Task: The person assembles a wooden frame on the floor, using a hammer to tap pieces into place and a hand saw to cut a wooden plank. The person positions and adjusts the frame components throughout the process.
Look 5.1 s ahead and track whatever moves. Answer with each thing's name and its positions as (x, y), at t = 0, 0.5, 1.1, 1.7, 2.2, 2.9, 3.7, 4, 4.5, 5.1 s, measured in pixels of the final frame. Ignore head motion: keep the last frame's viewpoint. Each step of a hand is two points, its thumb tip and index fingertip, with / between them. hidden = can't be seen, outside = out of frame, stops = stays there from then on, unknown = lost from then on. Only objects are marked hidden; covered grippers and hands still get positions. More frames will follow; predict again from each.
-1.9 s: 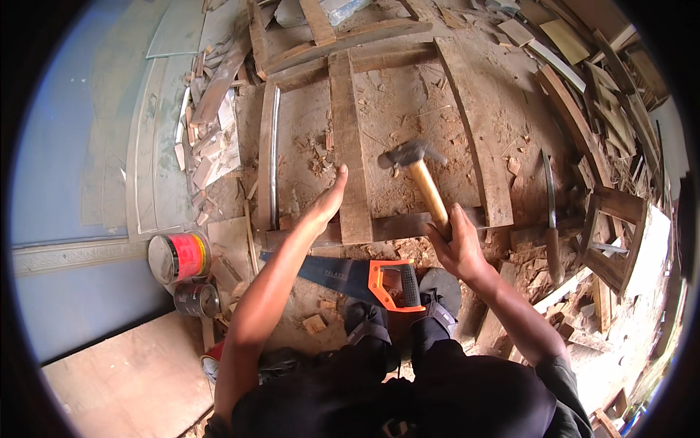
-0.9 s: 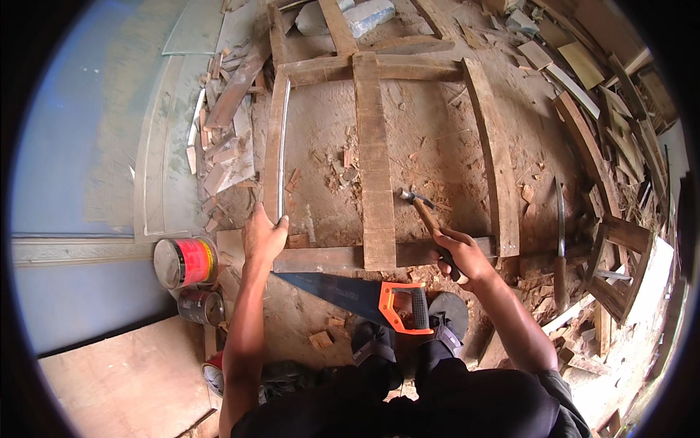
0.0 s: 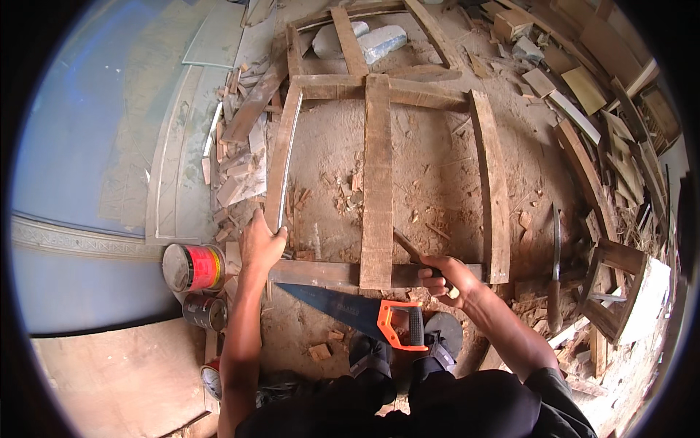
claw hammer with wooden handle: (413, 253) (411, 243) (430, 234) (444, 213) (442, 215) (423, 229) (401, 240) (428, 239) stops
wide notched wooden plank: (377, 180) (377, 180) (377, 180) (377, 180) (376, 189) (373, 200) (368, 200) (355, 204) (316, 208) (310, 212)
wooden frame with metal strip: (280, 171) (276, 169) (281, 177) (293, 200) stops
left hand: (283, 229)/(264, 219) (277, 227)/(256, 215) (286, 234)/(268, 226) (333, 227)/(310, 212) (384, 225)/(382, 227) (357, 227)/(363, 232) (347, 224)/(370, 226) (354, 225)/(368, 229) (307, 228)/(305, 238) (300, 228)/(295, 228)
right hand: (422, 254)/(422, 261) (418, 243)/(419, 250) (442, 247)/(435, 246) (446, 240)/(451, 228) (441, 241)/(446, 237) (427, 246)/(425, 253) (408, 265)/(408, 266) (427, 268)/(430, 265) (430, 260)/(430, 254) (431, 260)/(430, 257)

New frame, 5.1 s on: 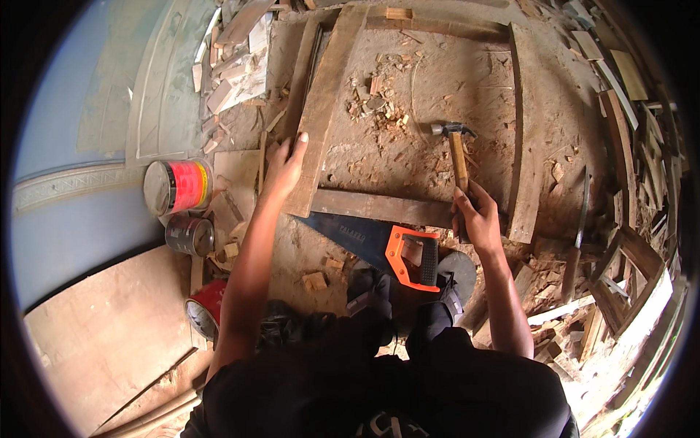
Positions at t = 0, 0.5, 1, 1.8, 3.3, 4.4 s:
wide notched wooden plank: (323, 107) (323, 109) (327, 113) (403, 116) (370, 121) (403, 99)
left hand: (305, 133)/(298, 135) (309, 134)/(302, 134) (310, 134)/(305, 139) (387, 136)/(378, 148) (396, 139)/(383, 146) (387, 142)/(376, 150)

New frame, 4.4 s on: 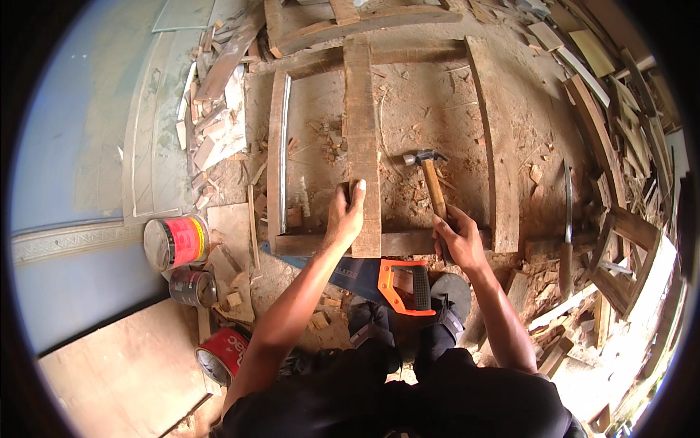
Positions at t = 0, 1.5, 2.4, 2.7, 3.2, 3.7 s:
claw hammer with wooden handle: (434, 192) (436, 190) (463, 176) (456, 178) stops
left hand: (362, 182)/(355, 189) (368, 182)/(371, 182) (374, 180)/(372, 178) (358, 185)/(354, 177) (361, 191)/(357, 197) (366, 211)/(351, 229)
right hand: (436, 218)/(435, 214) (440, 216)/(438, 217) (464, 201)/(462, 210) (449, 207)/(451, 203) (448, 208)/(460, 196) (448, 220)/(458, 189)

